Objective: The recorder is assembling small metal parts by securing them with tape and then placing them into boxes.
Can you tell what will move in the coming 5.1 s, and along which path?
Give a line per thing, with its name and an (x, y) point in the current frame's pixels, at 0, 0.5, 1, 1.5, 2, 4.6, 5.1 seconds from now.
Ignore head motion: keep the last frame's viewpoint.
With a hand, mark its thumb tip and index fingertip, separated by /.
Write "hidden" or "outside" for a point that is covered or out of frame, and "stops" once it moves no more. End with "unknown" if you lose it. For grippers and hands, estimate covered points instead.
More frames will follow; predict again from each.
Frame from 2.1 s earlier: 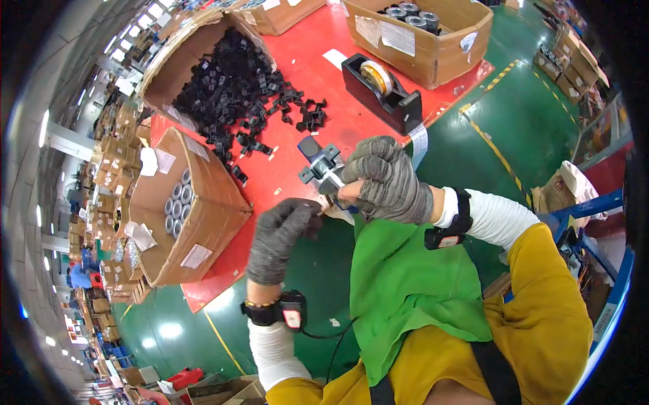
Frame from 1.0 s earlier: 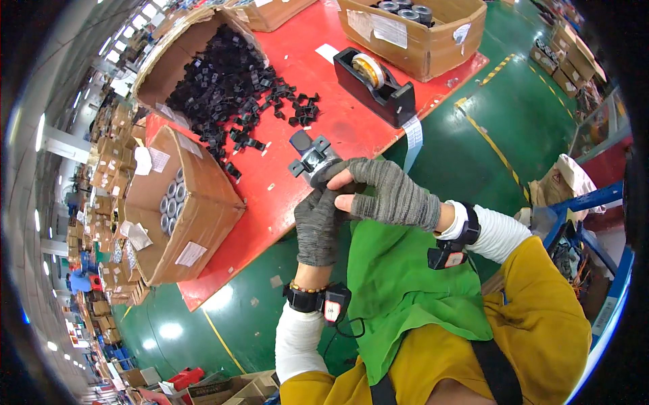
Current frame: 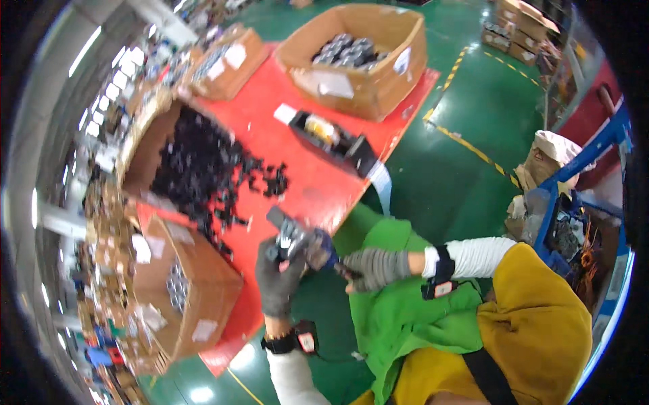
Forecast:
silver metal ring with black bracket taped on: (293, 241) (329, 197) (386, 39) hidden hidden hidden hidden
thin steel vise handle: (348, 273) (352, 260) stops
left hand: (301, 255)/(286, 242) (339, 236)/(314, 208) (241, 270)/(234, 262) (249, 283)/(248, 275) (149, 301)/(153, 301) (269, 262)/(258, 241) (272, 281)/(246, 256)
right hand: (350, 292)/(347, 271) (343, 209)/(327, 185) (388, 35)/(388, 31) (404, 49)/(396, 51) (404, 54)/(403, 51) (429, 94)/(425, 89) (304, 294)/(289, 257)

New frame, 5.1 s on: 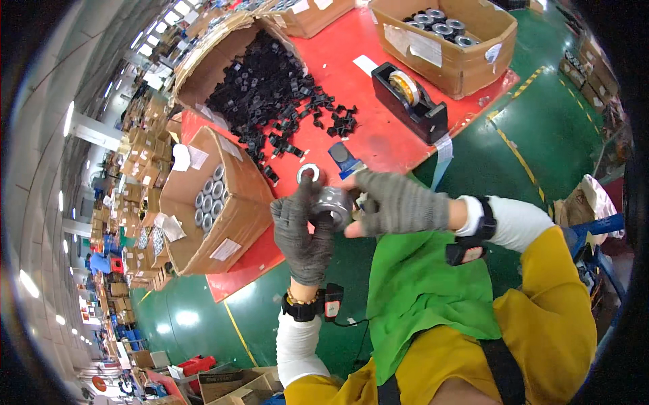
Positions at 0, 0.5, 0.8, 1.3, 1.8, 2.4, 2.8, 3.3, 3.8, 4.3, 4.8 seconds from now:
silver metal ring: (333, 206) (357, 209) (349, 190) (351, 180) (347, 181) (356, 181) stops
thin steel vise handle: (404, 214) (403, 215) (403, 216) (401, 214) (389, 223) stops
left hand: (321, 212)/(306, 178) (363, 222)/(346, 204) (355, 198)/(335, 185) (358, 189)/(341, 177) (355, 190)/(337, 173) (443, 205)/(429, 183) (445, 182)/(441, 173) (447, 176)/(441, 165) (461, 255)/(457, 237) (288, 148)/(273, 163) (284, 150)/(289, 134)
right hand: (353, 232)/(347, 192) (383, 223)/(373, 197) (410, 228)/(403, 196) (408, 233)/(404, 204) (384, 244)/(382, 216) (449, 174)/(449, 150) (460, 176)/(464, 161) (452, 172)/(456, 163) (467, 190)/(474, 182) (457, 199)/(462, 190) (440, 179)/(448, 172)

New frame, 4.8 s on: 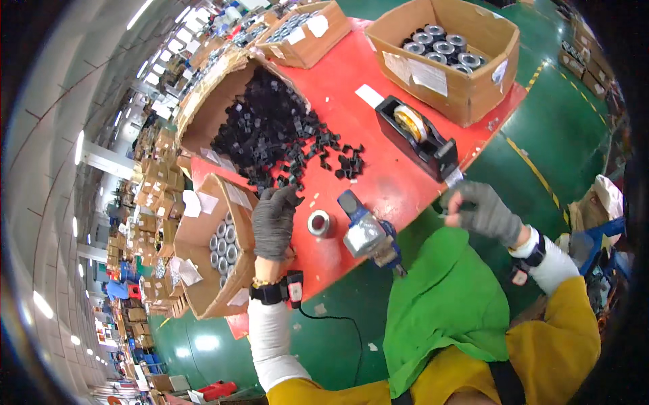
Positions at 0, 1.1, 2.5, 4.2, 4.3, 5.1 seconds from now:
black metal bracket: (293, 198) (364, 277) (350, 240) (353, 235) stops
piece of clear tape: hidden hidden hidden (491, 206) (491, 206) (403, 289)
left hand: (290, 200)/(293, 184) (361, 269)/(365, 247) (327, 239)/(332, 230) (437, 153)/(453, 159) (438, 154)/(452, 159) (304, 240)/(364, 214)
right hand: (449, 223)/(457, 214) (376, 277)/(383, 269) (364, 213)/(364, 207) (514, 227)/(517, 219) (513, 227)/(516, 220) (440, 331)/(435, 313)

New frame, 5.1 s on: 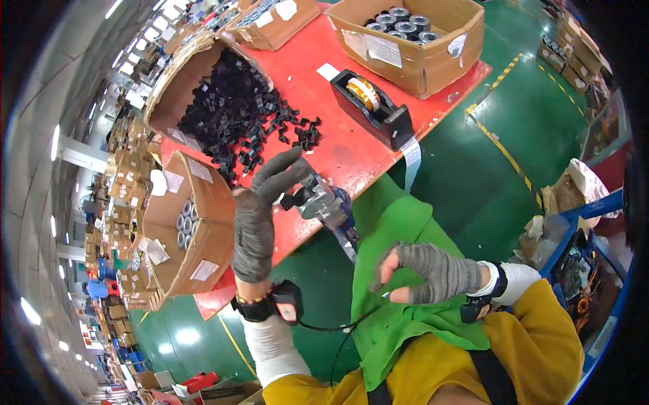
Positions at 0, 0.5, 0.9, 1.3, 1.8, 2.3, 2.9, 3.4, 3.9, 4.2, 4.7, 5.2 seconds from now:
silver metal ring: (319, 202) (319, 202) (319, 202) (319, 202) (319, 202) (319, 202) (319, 202) (319, 202) (319, 202) (319, 202) (314, 202) (349, 166)
black metal bracket: (299, 195) (299, 195) (299, 195) (299, 195) (299, 195) (299, 195) (299, 195) (299, 195) (299, 195) (299, 195) (305, 188) (334, 149)
piece of clear tape: (348, 246) (335, 238) (345, 242) (350, 245) (337, 226) (319, 214) (309, 187) (288, 174) (305, 193) hidden hidden hidden
left hand: (241, 189)/(307, 172) (257, 195)/(297, 182) (248, 189)/(302, 171) (349, 254)/(352, 248) (363, 244)/(365, 247) (353, 248)/(359, 249) (290, 181)/(298, 180) (273, 168)/(273, 157) (288, 188)/(294, 174) (316, 210)/(306, 186) (308, 198)/(295, 188) (353, 156)/(328, 140)
right hand: (395, 297)/(389, 278) (374, 283)/(371, 268) (378, 275)/(376, 260) (378, 270)/(378, 257) (356, 241)/(358, 231) (338, 224)/(320, 215) (353, 206)/(327, 213) (302, 177)/(304, 174) (323, 217)/(318, 209) (341, 217)/(332, 213) (353, 253)/(353, 235) (359, 198)/(338, 139)

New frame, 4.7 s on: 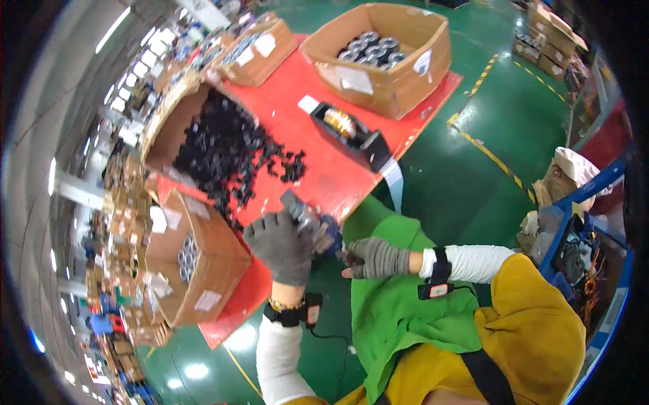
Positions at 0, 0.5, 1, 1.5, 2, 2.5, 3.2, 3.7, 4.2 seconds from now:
silver metal ring: (306, 228) (331, 191) (397, 28) (425, 53) hidden hidden hidden hidden hidden
silver metal ring: (270, 223) (270, 223) (270, 223) (270, 223) (270, 223) (274, 226) (295, 228) (299, 223) (300, 226)
black metal bracket: (296, 216) (314, 177) (386, 14) hidden hidden hidden hidden hidden hidden
thin steel vise handle: (346, 258) (350, 253) (356, 246) (356, 246) (356, 246) (356, 246) (351, 251) stops
left hand: (301, 225)/(288, 216) (336, 183)/(312, 170) (263, 224)/(245, 209) (255, 268)/(250, 266) (259, 260)/(253, 254) (278, 228)/(268, 227) (299, 232)/(278, 228) (302, 223)/(285, 222) (313, 229)/(286, 223)
right hand: (349, 273)/(347, 255) (344, 221)/(320, 169) (401, 29)/(400, 27) (439, 53)/(439, 51) (416, 23)/(413, 19) (462, 81)/(457, 73) (373, 258)/(355, 236) (377, 261)/(359, 236) (359, 273)/(348, 242)

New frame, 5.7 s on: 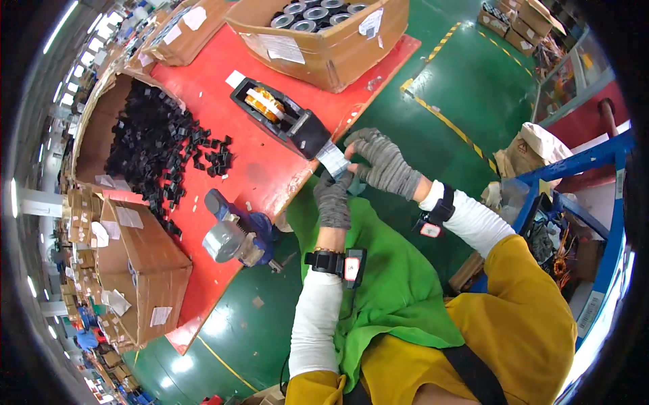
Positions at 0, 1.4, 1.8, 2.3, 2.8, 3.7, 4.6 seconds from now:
black metal bracket: hidden hidden (210, 205) (213, 203) (170, 230) (219, 277) (230, 276)
small bunch of black brackets: hidden (167, 194) (184, 213) stops
left hand: (350, 169)/(343, 158) (184, 192)/(169, 186) (204, 217)/(190, 198) (212, 209)/(208, 203) (157, 224)/(165, 235) (216, 264)/(229, 275) (216, 265)/(244, 279)
right hand: (354, 168)/(354, 155) (374, 199)/(379, 192) (365, 203)/(368, 196) (368, 210)/(371, 202) (316, 209)/(323, 199) (227, 294)/(228, 284) (251, 301)/(236, 296)

